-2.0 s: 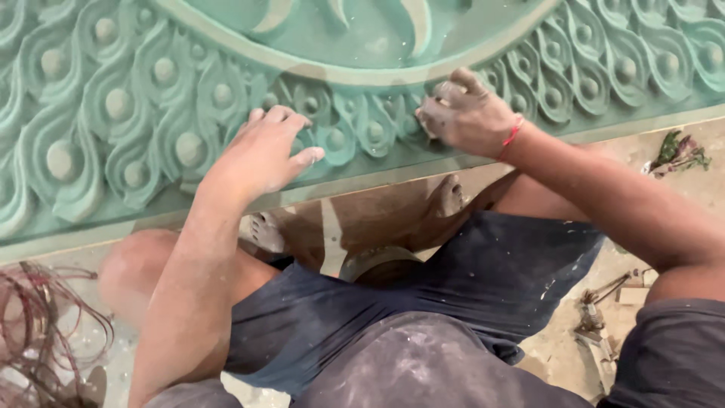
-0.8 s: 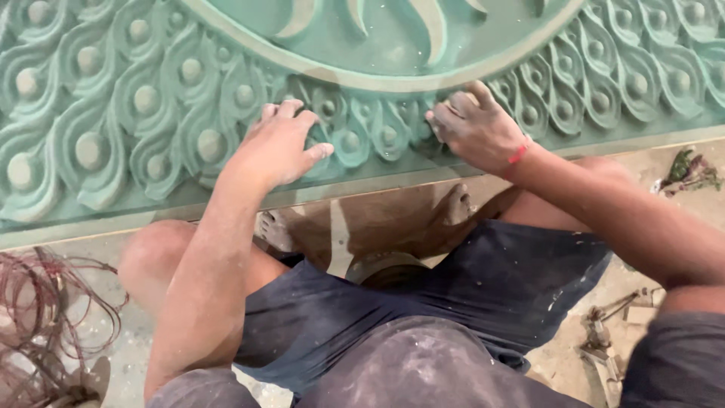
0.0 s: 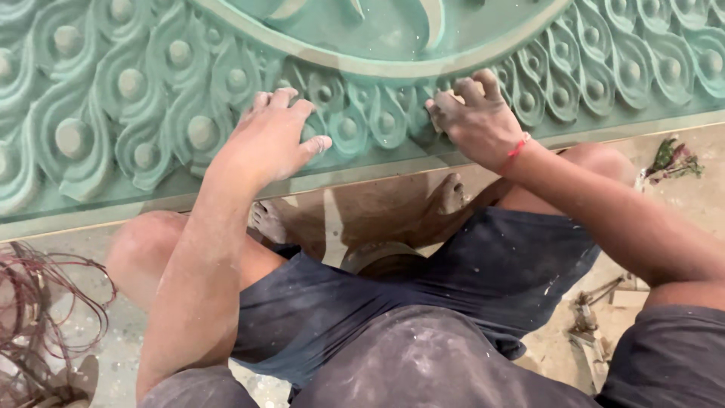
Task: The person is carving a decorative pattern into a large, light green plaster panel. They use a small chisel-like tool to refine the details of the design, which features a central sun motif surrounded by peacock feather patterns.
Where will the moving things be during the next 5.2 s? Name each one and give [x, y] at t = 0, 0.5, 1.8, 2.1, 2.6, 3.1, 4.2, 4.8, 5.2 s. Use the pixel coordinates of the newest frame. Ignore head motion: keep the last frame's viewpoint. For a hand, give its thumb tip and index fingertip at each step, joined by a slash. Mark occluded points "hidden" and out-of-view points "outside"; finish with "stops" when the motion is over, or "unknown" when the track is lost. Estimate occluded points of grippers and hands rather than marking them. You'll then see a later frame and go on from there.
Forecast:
small folded piece of beige sandpaper: [437, 116] [453, 122] [432, 94] [429, 104] [421, 101] [424, 114] [422, 94] [455, 123] [430, 129]
left hand: [325, 143]/[307, 109] [332, 145]/[316, 110] [342, 148]/[327, 114] [329, 127]/[307, 101] [323, 127]/[299, 97] [326, 128]/[302, 99] stops
right hand: [441, 115]/[431, 101] [455, 118]/[449, 119] [437, 98]/[434, 87] [446, 99]/[427, 96] [432, 100]/[419, 92] [437, 103]/[419, 101] [438, 95]/[421, 95] [456, 126]/[449, 124] [423, 130]/[434, 130]

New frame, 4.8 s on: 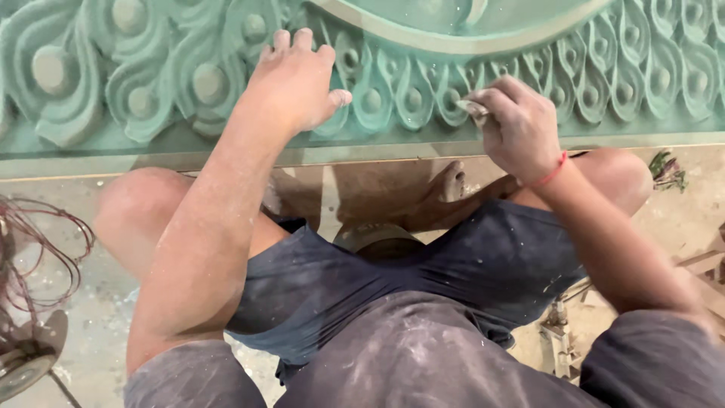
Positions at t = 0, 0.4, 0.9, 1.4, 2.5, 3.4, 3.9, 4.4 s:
small folded piece of beige sandpaper: [473, 109] [446, 112] [433, 112] [440, 123] [452, 127] [444, 126] [448, 120] [445, 115]
left hand: [343, 100]/[321, 65] [339, 98]/[317, 65] [332, 102]/[312, 64] [328, 104]/[307, 66] [330, 105]/[309, 67] [477, 326]/[512, 301] [511, 390]/[548, 380] [405, 257]/[408, 251]
right hand: [474, 112]/[468, 109] [439, 112]/[450, 114] [431, 113]/[437, 114] [431, 117]/[437, 112] [449, 125]/[452, 119] [437, 130]/[447, 123] [441, 123]/[454, 120] [439, 126]/[447, 117]

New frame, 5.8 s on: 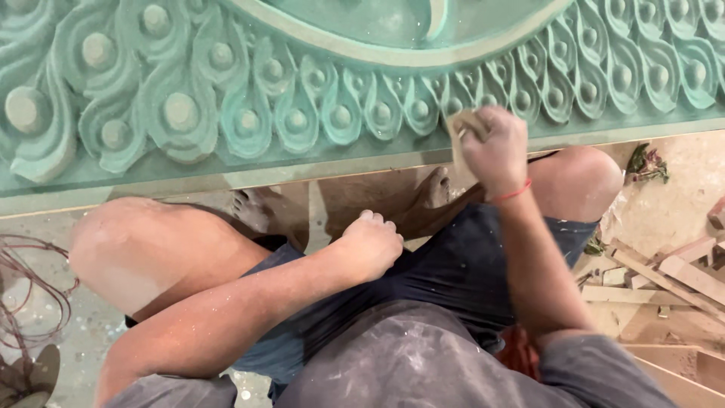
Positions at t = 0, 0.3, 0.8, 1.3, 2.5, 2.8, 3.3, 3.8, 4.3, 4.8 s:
small folded piece of beige sandpaper: [462, 130] [451, 119] [444, 141] [392, 128] [395, 113] [392, 113] [395, 115] [397, 124] [385, 129] [398, 135]
left hand: [388, 263]/[386, 249] [387, 265]/[385, 250] [423, 190]/[415, 175] [396, 134]/[383, 131] [397, 117]/[390, 118] [397, 118]/[388, 119] [399, 118]/[390, 120] [401, 124]/[391, 127] [393, 133]/[384, 131] [403, 132]/[396, 134]
right hand: [463, 122]/[466, 118] [445, 120]/[448, 120] [454, 136]/[460, 128] [477, 128]/[479, 113] [507, 35]/[506, 40] [509, 37]/[506, 39] [500, 44]/[500, 47] [496, 49]/[498, 48] [493, 55]/[495, 56] [486, 60]/[488, 58]

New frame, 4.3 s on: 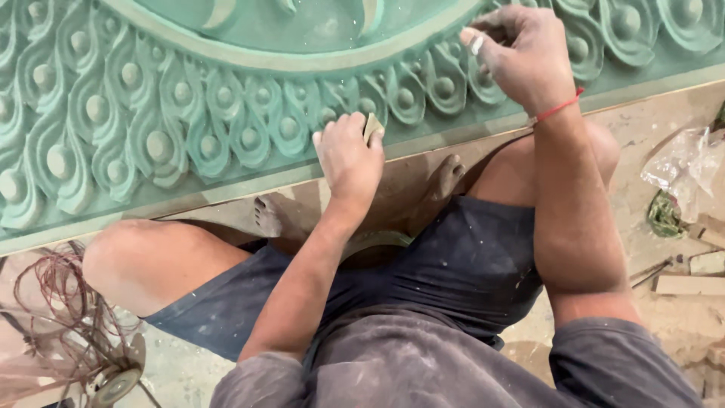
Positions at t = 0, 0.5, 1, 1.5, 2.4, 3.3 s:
small folded piece of beige sandpaper: [372, 127] [381, 132] [370, 121] [360, 111] [316, 94] [386, 129]
left hand: [381, 130]/[370, 129] [386, 127]/[377, 131] [398, 115]/[392, 113] [366, 119]/[357, 115] [321, 86]/[325, 89] [165, 73]/[178, 96]
right hand: [465, 31]/[472, 31] [460, 38]/[466, 34] [457, 42]/[468, 36] [457, 48]/[469, 45] [410, 60]/[413, 47] [375, 135]/[390, 126]

